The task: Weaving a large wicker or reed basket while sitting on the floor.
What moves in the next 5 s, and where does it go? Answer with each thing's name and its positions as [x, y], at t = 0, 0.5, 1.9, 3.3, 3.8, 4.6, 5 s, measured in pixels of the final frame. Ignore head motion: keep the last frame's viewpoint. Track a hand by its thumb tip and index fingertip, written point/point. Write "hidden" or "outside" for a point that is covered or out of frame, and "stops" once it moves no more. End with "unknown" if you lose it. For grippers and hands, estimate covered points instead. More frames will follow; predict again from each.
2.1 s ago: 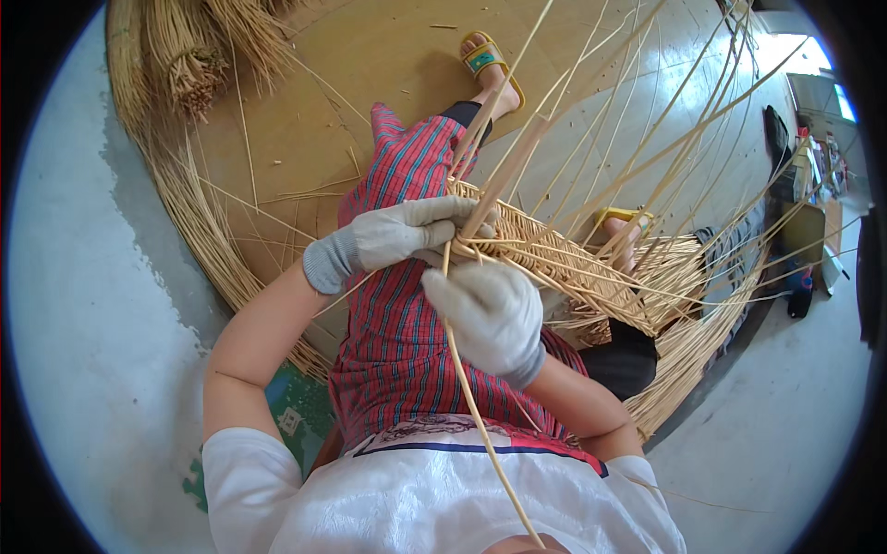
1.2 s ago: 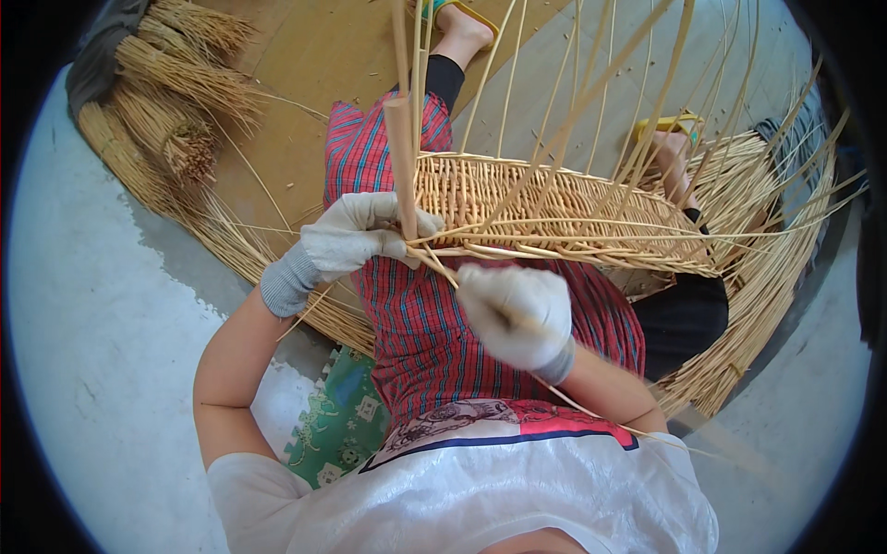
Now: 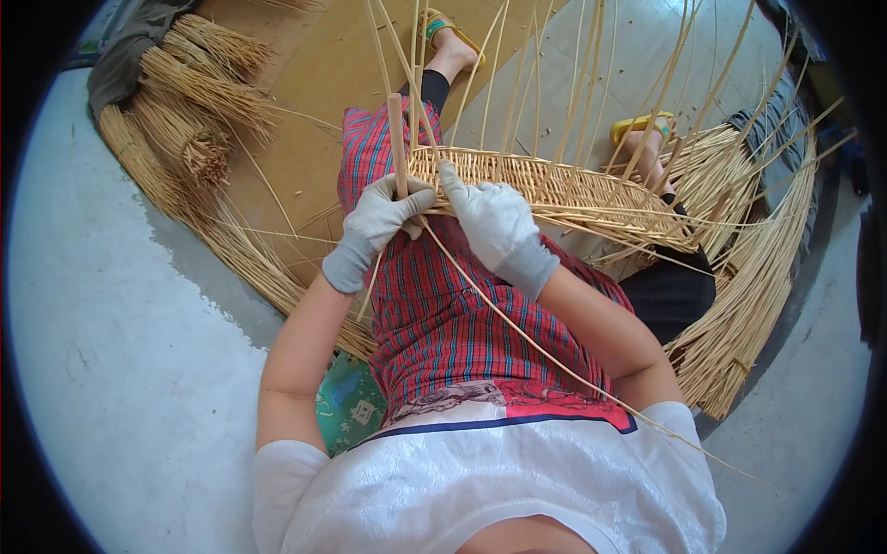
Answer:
left hand: [432, 196]/[428, 193] [448, 184]/[428, 189] [459, 215]/[451, 177] [465, 201]/[480, 185] [462, 190]/[474, 177] [502, 210]/[520, 190] [506, 211]/[516, 187]
right hand: [462, 207]/[448, 160] [491, 188]/[512, 180] [422, 127]/[417, 128] [548, 196]/[541, 183] [522, 177]/[535, 130] [518, 137]/[541, 80] [590, 218]/[588, 223]

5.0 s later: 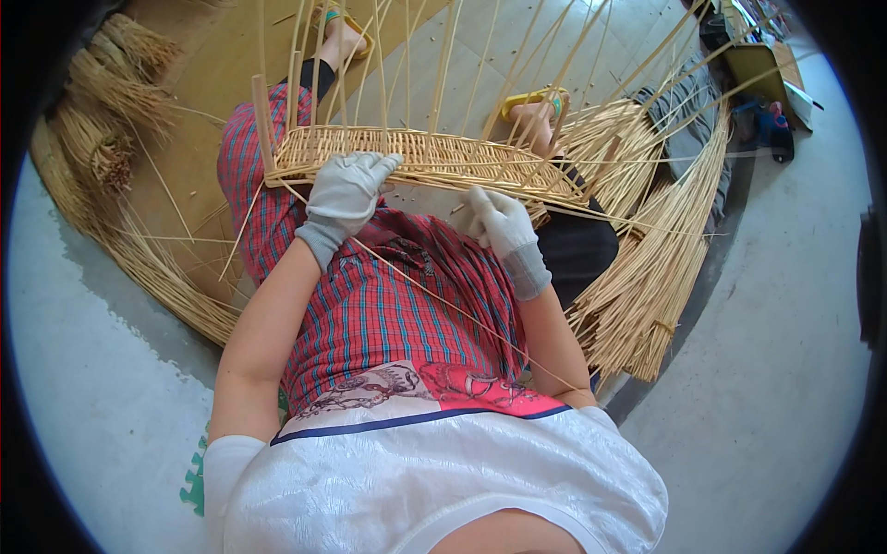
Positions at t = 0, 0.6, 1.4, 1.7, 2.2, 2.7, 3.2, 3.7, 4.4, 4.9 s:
partly woven wicker basket: [430, 162] [430, 188] [406, 171] [437, 176] [429, 173] [435, 176] [439, 170] [440, 170] [457, 179] [453, 177]
left hand: [384, 185]/[394, 160] [360, 190]/[379, 173] [381, 162]/[388, 150] [401, 186]/[418, 158] [408, 190]/[417, 164] [399, 188]/[426, 152] [411, 178]/[424, 138] [401, 180]/[428, 150] [423, 153]/[449, 134] [440, 162]/[470, 122]
right hand: [471, 183]/[472, 190] [470, 237]/[471, 224] [510, 143]/[512, 101] [459, 227]/[460, 203] [484, 191]/[487, 172] [459, 143]/[485, 90] [427, 184]/[479, 147] [424, 182]/[457, 168] [524, 217]/[497, 216] [530, 195]/[545, 164]

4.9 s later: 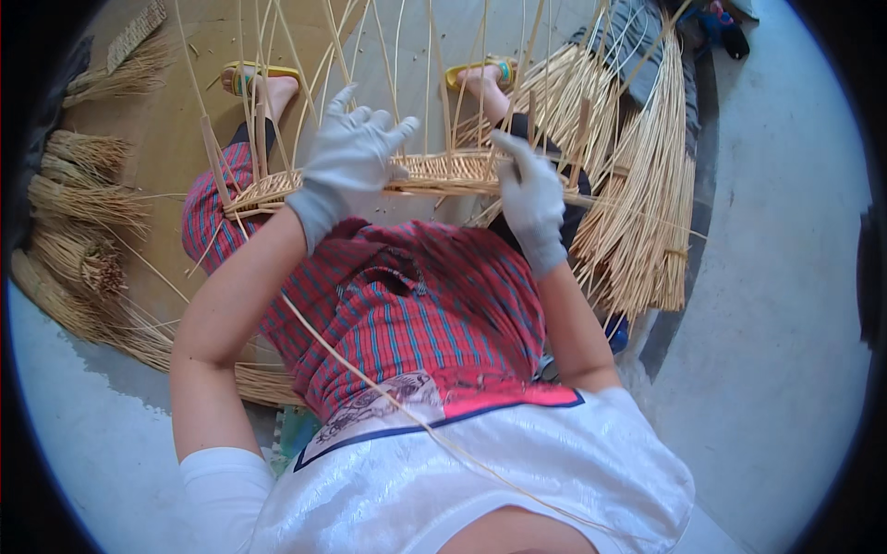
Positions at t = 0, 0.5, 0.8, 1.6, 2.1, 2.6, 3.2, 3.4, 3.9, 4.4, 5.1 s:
left hand: [397, 165]/[411, 118] [446, 193]/[455, 170] [439, 182]/[446, 155] [465, 182]/[472, 170] [471, 183]/[477, 154] [451, 184]/[456, 155] [463, 179]/[460, 163] [456, 183]/[465, 168] [502, 171]/[499, 162] [494, 204]/[508, 167] [515, 192]/[523, 180]
right hand: [492, 167]/[496, 132] [417, 88]/[420, 84] [496, 166]/[508, 147] [482, 110]/[475, 91] [504, 182]/[493, 196] [535, 101]/[543, 79] [500, 141]/[502, 129] [488, 132]/[495, 131] [588, 147]/[588, 134] [454, 46]/[463, 53] [578, 157]/[567, 166]

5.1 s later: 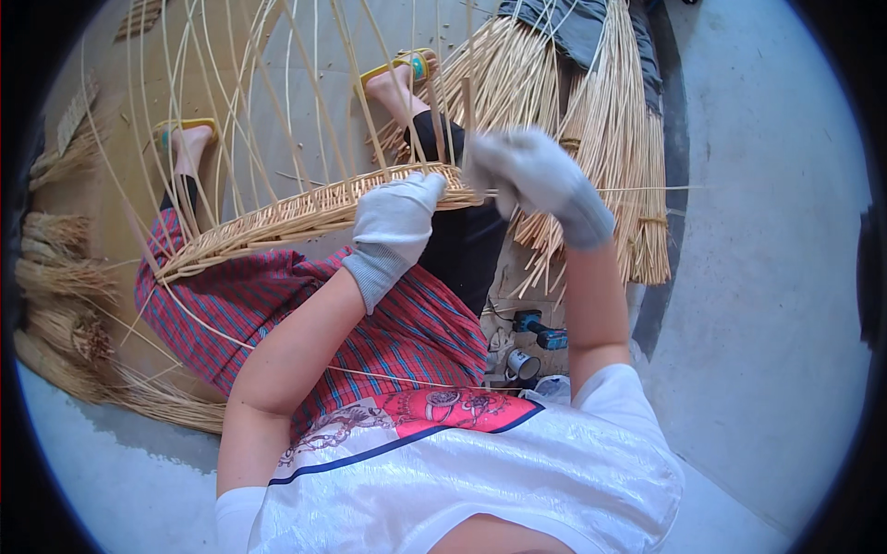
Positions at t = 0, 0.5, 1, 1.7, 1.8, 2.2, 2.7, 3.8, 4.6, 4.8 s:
partly woven wicker basket: [322, 212] [334, 212] [349, 207] [353, 203] [357, 199] [334, 215] [320, 221] [285, 230] stops
left hand: [424, 201]/[434, 186] [424, 208]/[440, 175] [452, 220]/[448, 197] [472, 208]/[471, 182] [475, 207]/[475, 181] [506, 199]/[483, 179] [425, 358]/[409, 329] [269, 269]/[266, 243] [264, 270]/[272, 250] [264, 267]/[272, 247]
right hand: [472, 150]/[471, 160] [445, 88]/[465, 28] [471, 221]/[488, 199] [496, 195]/[497, 147] [469, 188]/[470, 111] [484, 213]/[485, 150] [471, 266]/[474, 254] [167, 132]/[152, 115] [346, 284]/[336, 264] [341, 277]/[332, 266]

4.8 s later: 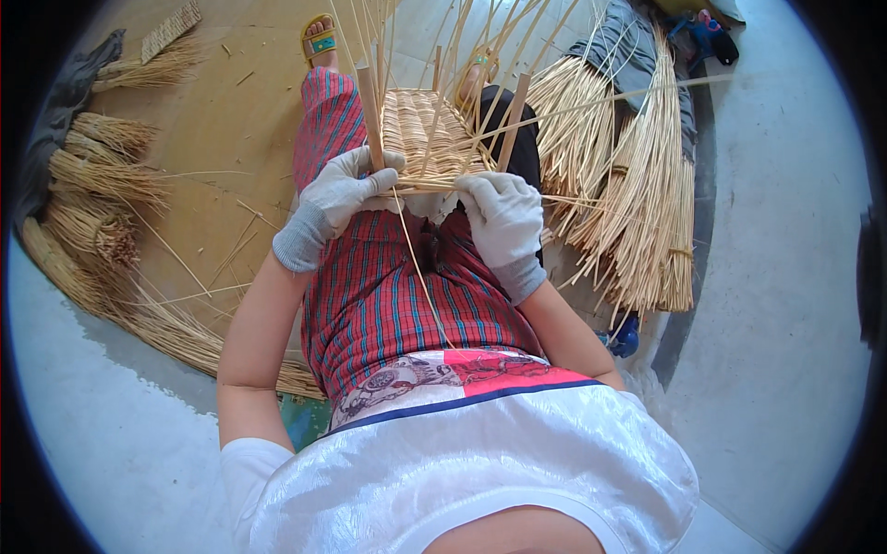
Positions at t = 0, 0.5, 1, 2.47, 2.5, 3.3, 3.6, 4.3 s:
partly woven wicker basket: [423, 143] [426, 143] [423, 143] [404, 142] [402, 145] [399, 137] [401, 132] [391, 124]
left hand: [395, 171]/[399, 163] [394, 172]/[400, 162] [399, 168]/[401, 165] [401, 180]/[364, 153] [396, 182]/[351, 145] [435, 195]/[433, 157] [417, 198]/[426, 144] [394, 173]/[399, 139]
right hand: [463, 198]/[463, 182] [478, 196]/[494, 166] [476, 196]/[487, 162] [363, 49]/[370, 42] [368, 44]/[373, 38] [559, 114]/[562, 94] [466, 50]/[471, 30] [446, 158]/[441, 120]

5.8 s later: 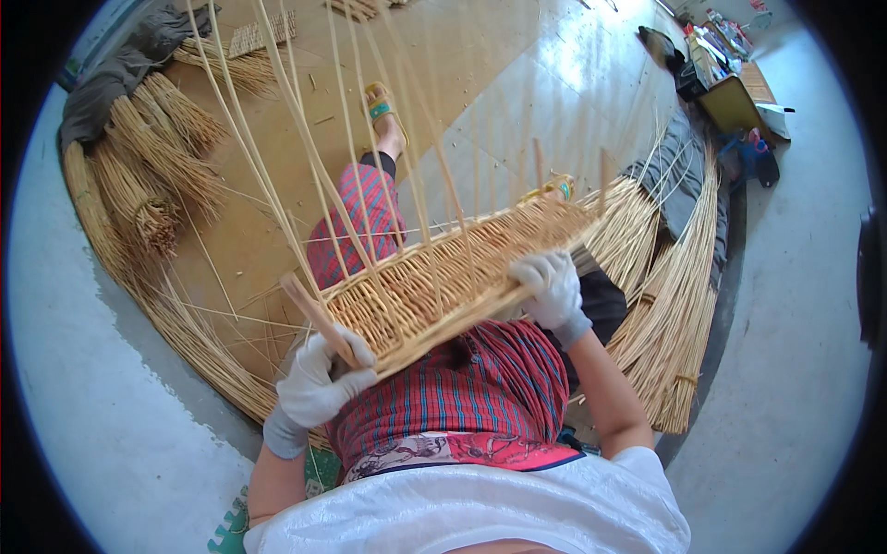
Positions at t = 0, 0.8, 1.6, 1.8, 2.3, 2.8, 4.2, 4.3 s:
left hand: [375, 376]/[364, 361] [347, 258]/[346, 245] [360, 256]/[356, 244] [357, 254]/[352, 244] [358, 253]/[352, 243] [379, 247]/[351, 246] [388, 261]/[409, 236] [388, 259]/[410, 232]
right hand: [515, 288]/[510, 269] [461, 305]/[470, 273] [378, 209]/[382, 160] [428, 302]/[430, 271] [407, 287]/[398, 262] [383, 170]/[384, 118] [420, 268]/[420, 232] [439, 282]/[444, 250]

